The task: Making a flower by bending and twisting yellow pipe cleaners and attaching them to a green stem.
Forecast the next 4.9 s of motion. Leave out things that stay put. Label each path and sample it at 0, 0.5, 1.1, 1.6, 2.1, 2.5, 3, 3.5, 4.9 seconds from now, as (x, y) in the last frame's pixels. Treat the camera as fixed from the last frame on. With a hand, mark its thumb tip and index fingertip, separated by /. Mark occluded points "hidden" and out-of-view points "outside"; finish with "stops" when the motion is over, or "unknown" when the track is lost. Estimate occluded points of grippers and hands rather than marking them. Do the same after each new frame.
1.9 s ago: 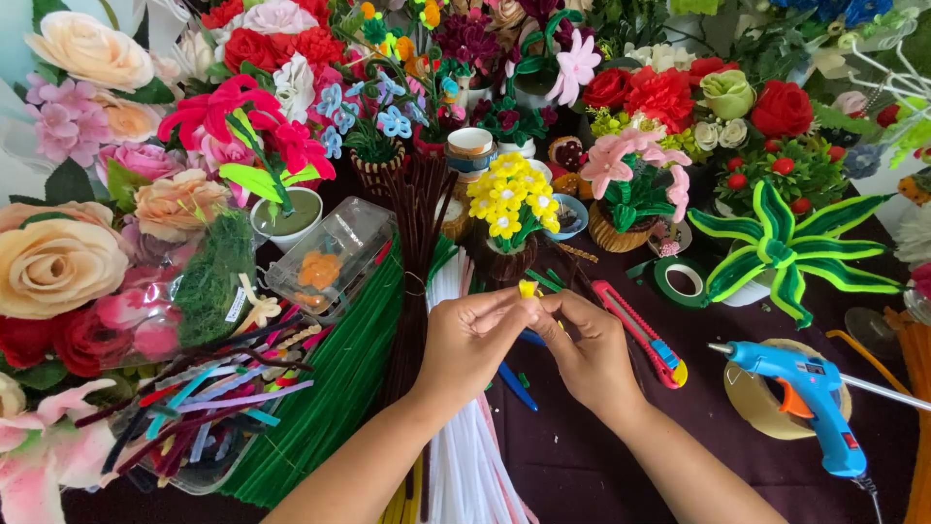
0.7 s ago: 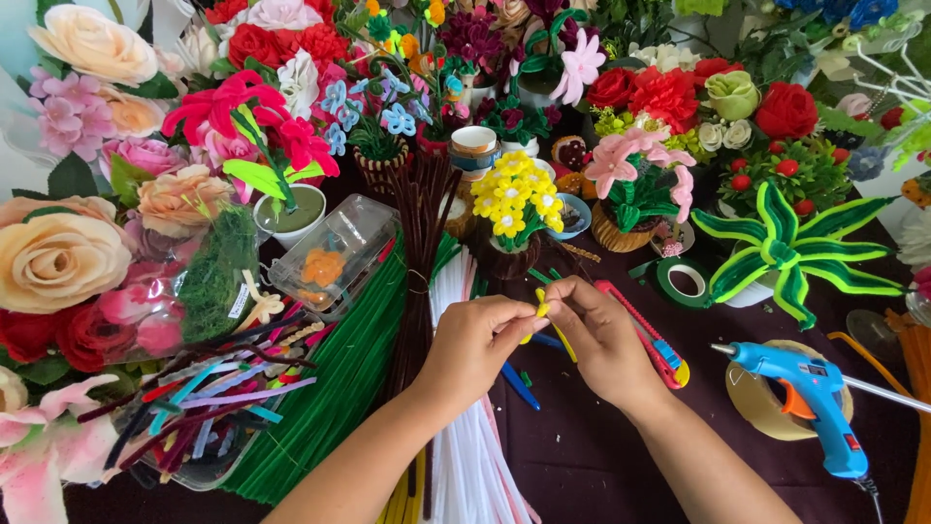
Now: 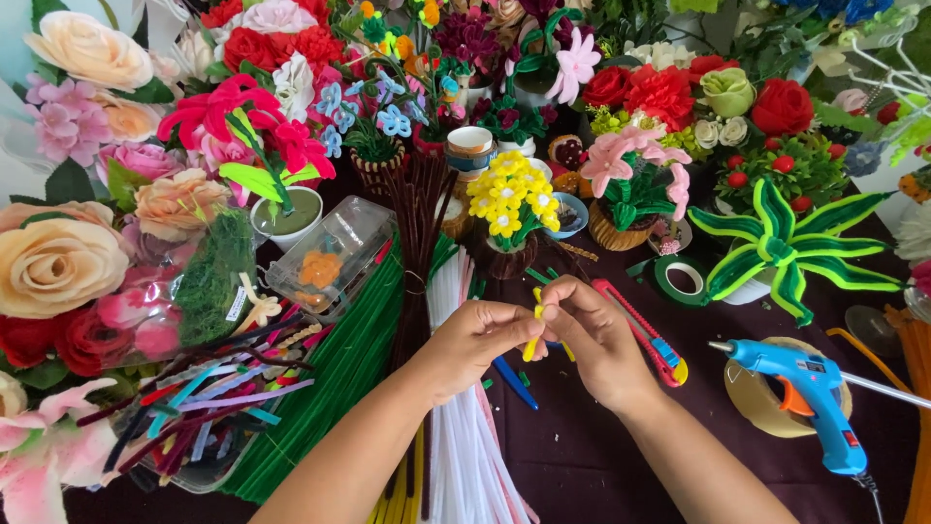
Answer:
short yellow pipe cleaner: (534, 332) (513, 290) (504, 284) (503, 292) (483, 285) (510, 307) (490, 311) (472, 267) (519, 292)
short yellow pipe cleaner: (563, 344) (560, 334) (558, 324) (545, 307) (530, 294) (522, 308) (519, 264) (500, 272) (522, 295)
short yellow pipe cleaner: (567, 348) (565, 337) (564, 326) (548, 309) (559, 296) (539, 311) (557, 321) (573, 271) (504, 347)
left hand: (543, 324)/(555, 335) (515, 284)/(526, 274) (504, 280)/(518, 267) (507, 299)/(524, 281) (513, 286)/(501, 265) (529, 295)/(533, 288) (523, 284)/(521, 272) (493, 279)/(495, 274) (527, 299)/(532, 285)
right hand: (545, 310)/(537, 318) (525, 315)/(509, 321) (541, 300)/(536, 293) (563, 321)/(556, 316) (568, 301)/(549, 293) (538, 311)/(520, 300) (551, 303)/(533, 299) (599, 284)/(591, 280) (524, 311)/(518, 321)

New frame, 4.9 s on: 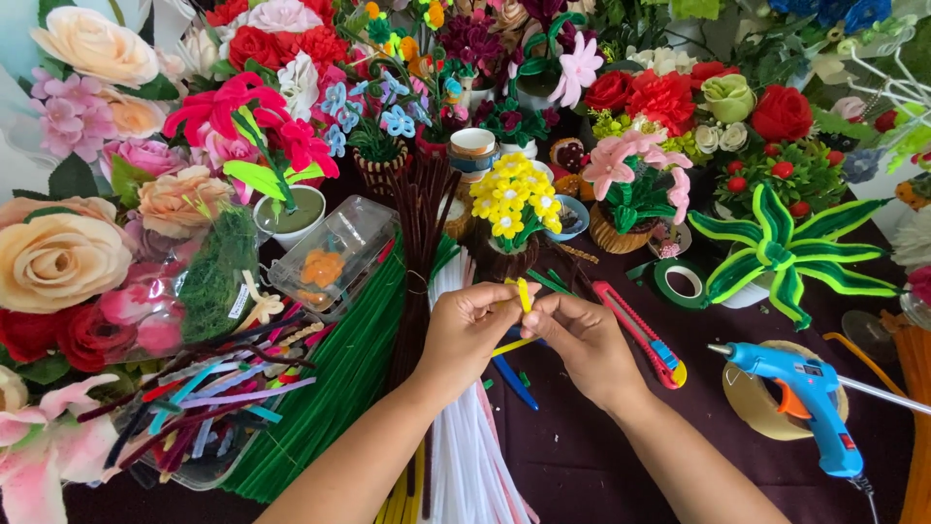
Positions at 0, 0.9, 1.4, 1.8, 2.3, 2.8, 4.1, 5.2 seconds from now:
short yellow pipe cleaner: (522, 294) (515, 296) (482, 276) (494, 299) (498, 313) (510, 324) (509, 319) (489, 304)
short yellow pipe cleaner: (525, 297) (518, 301) (487, 285) (500, 307) (501, 311) (508, 329) (522, 311) (505, 291)
short yellow pipe cleaner: (512, 346) (512, 346) (497, 344) (527, 274) (514, 314) (521, 297) (528, 311) (512, 295)
left hand: (531, 301)/(536, 287) (518, 287)/(525, 280) (486, 265)/(488, 244) (507, 289)/(512, 263) (510, 285)/(514, 269) (524, 298)/(528, 280) (522, 287)/(526, 277) (501, 276)/(501, 260)
right hand: (526, 312)/(521, 323) (521, 317)/(514, 334) (517, 341)/(523, 334) (543, 315)/(537, 304) (522, 326)/(514, 325) (517, 318)/(516, 324) (530, 306)/(519, 322) (590, 274)/(589, 265)

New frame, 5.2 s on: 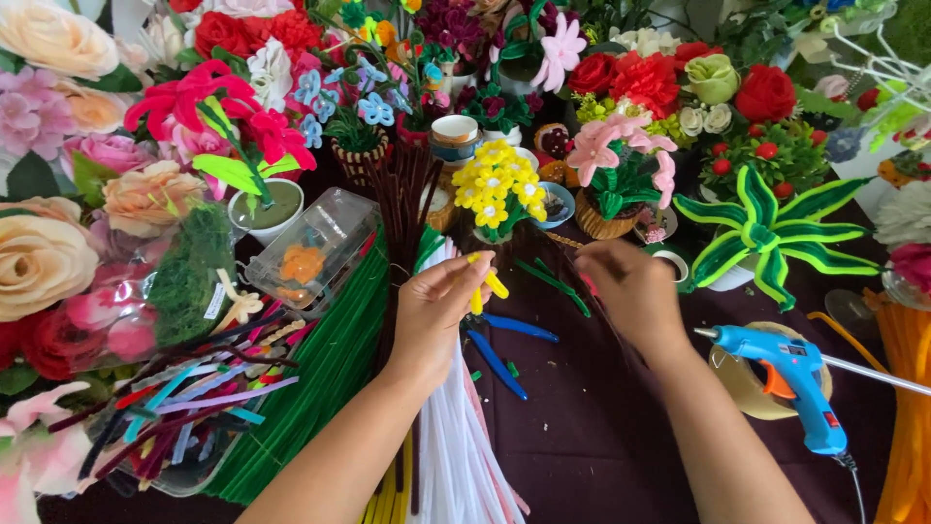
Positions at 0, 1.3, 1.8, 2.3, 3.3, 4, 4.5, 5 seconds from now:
short yellow pipe cleaner: (476, 295) (458, 282) (464, 288) (462, 262) (483, 384) stops
short yellow pipe cleaner: (492, 281) (492, 287) (497, 288) (489, 267) (505, 286) (518, 286) (508, 307) (542, 277)
short yellow pipe cleaner: (498, 285) (498, 292) (505, 299) (515, 269) (512, 277) (521, 284) (517, 291) (546, 273)
green pipe cleaner stem: (556, 285) (519, 304) (493, 311) (510, 287) (495, 295) (509, 285) (509, 287) (551, 261)
left hand: (487, 266)/(487, 250) (490, 264)/(492, 252) (502, 275)/(503, 259) (486, 265)/(485, 230) (504, 285)/(509, 261) (518, 296)/(526, 278) (524, 299)/(529, 285) (500, 361)/(477, 361)
right hand: (578, 262)/(576, 252) (518, 303)/(500, 307) (513, 309)/(495, 321) (529, 290)/(509, 312) (522, 299)/(498, 308) (535, 299)/(521, 264) (528, 298)/(515, 281) (568, 270)/(560, 252)

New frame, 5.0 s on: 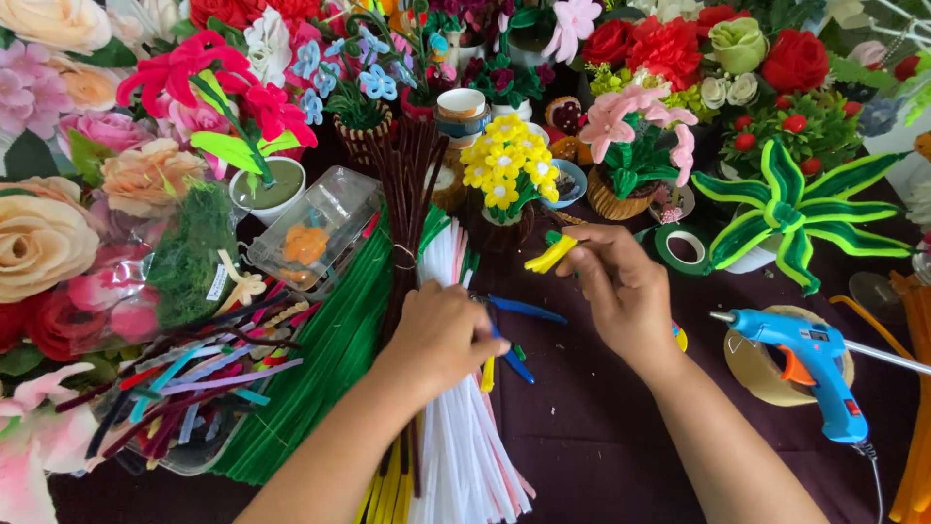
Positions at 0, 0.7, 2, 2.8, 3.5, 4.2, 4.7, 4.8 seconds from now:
short yellow pipe cleaner: (487, 373) (508, 268) (518, 282) (519, 282) (526, 271) (487, 292) (498, 290) (500, 288)
short yellow pipe cleaner: (548, 258) (546, 265) (508, 307) (515, 290) (525, 270) (486, 292) (498, 290) (499, 289)
short yellow pipe cleaner: (553, 253) (550, 260) (511, 309) (521, 290) (529, 270) (489, 292) (501, 290) (502, 287)
green pipe cleaner stem: (556, 240) (555, 243) (510, 280) (538, 269) (564, 258) (552, 280) (543, 295) (546, 298)
left hand: (504, 344)/(481, 343) (506, 273)/(506, 261) (511, 290)/(522, 260) (512, 284)/(518, 257) (528, 281)/(537, 267) (517, 292)/(528, 274) (519, 299)/(525, 279) (536, 303)/(532, 253)
right hand: (576, 251)/(567, 231) (574, 255)/(563, 235) (525, 292)/(512, 274) (527, 280)/(519, 267) (543, 281)/(534, 239) (519, 296)/(495, 270) (529, 300)/(531, 291) (529, 297)/(535, 289)

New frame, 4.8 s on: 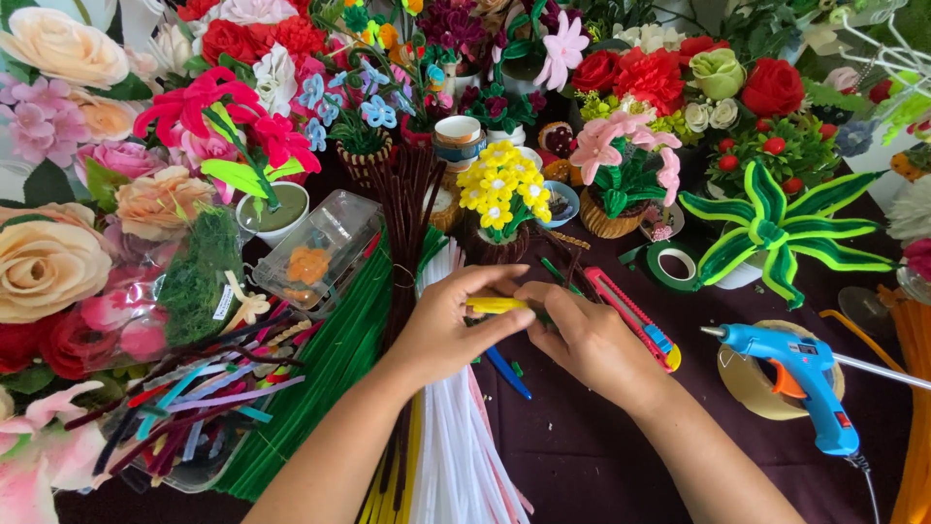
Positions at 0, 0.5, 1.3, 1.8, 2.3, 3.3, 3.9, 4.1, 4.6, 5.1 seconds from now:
short yellow pipe cleaner: (495, 304) (488, 313) (485, 313) (513, 309) (520, 300) (525, 306) hidden hidden hidden hidden
short yellow pipe cleaner: (495, 306) (488, 313) (485, 313) (513, 309) (520, 300) (525, 306) hidden hidden hidden hidden
short yellow pipe cleaner: (498, 304) (491, 313) (488, 313) (513, 309) (520, 300) (525, 306) hidden hidden hidden hidden
green pipe cleaner stem: (540, 314) (534, 313) hidden hidden (542, 303) (576, 277) (553, 261) (558, 271) (525, 317) (524, 309)
left hand: (530, 319)/(526, 271) (518, 310)/(522, 307) (507, 323)/(517, 317) (517, 315)/(520, 316) (512, 308)/(499, 325) (519, 317)/(521, 347) (516, 304)/(517, 342) (516, 317)/(510, 349) (517, 324)/(513, 360) (519, 320)/(489, 352)
right hand: (524, 314)/(529, 306) (522, 318)/(523, 306) (525, 319)/(519, 314) (532, 312)/(519, 307) (528, 304)/(521, 288) (537, 304)/(530, 311) (532, 305)/(531, 304) (541, 312)/(539, 312) (540, 322)/(530, 322) (527, 313)/(523, 308)

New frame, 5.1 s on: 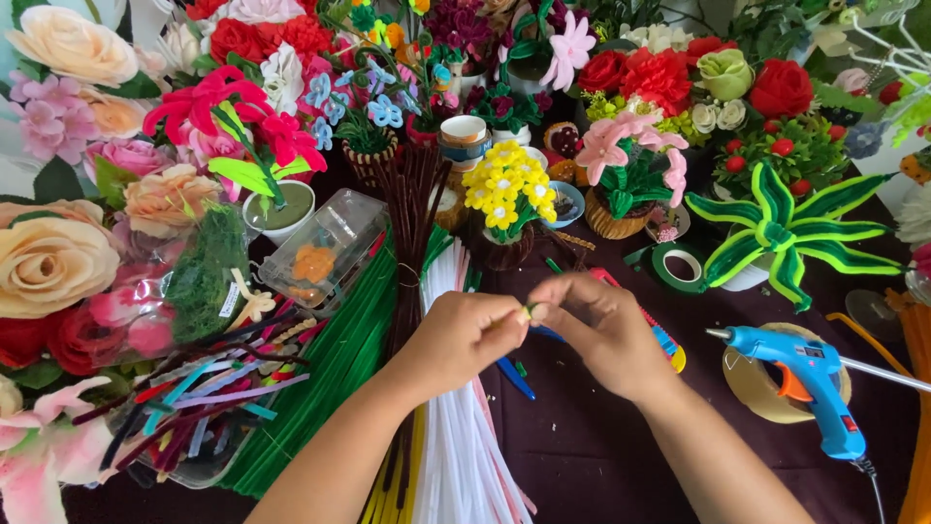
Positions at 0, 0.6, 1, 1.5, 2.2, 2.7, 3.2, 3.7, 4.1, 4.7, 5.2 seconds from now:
short yellow pipe cleaner: hidden hidden hidden hidden hidden hidden (523, 271) (466, 241) (453, 235) (464, 239) (543, 284)
short yellow pipe cleaner: hidden hidden hidden hidden hidden hidden (523, 274) (458, 241) (445, 235) (458, 239) (537, 284)
short yellow pipe cleaner: hidden hidden hidden hidden hidden hidden (526, 269) (477, 239) (465, 233) (477, 238) (551, 285)
green pipe cleaner stem: (531, 309) (529, 319) (522, 310) (570, 317) (528, 317) (527, 330) (577, 315) (507, 308) (498, 302) (500, 305) (528, 345)
left hand: (526, 320)/(496, 351) (520, 322)/(489, 353) (511, 315)/(502, 346) (532, 333)/(489, 358) (525, 322)/(490, 356) (514, 331)/(477, 354) (529, 308)/(508, 278) (502, 266)/(504, 262) (487, 260)/(490, 264) (492, 263)/(495, 273) (543, 307)/(537, 303)
right hand: (533, 313)/(529, 308) (541, 319)/(535, 316) (550, 303)/(535, 310) (536, 331)/(531, 327) (541, 311)/(536, 310) (531, 334)/(525, 329) (557, 290)/(554, 284) (527, 283)/(528, 281) (524, 204)/(530, 187) (546, 236)/(538, 245) (564, 274)/(562, 261)

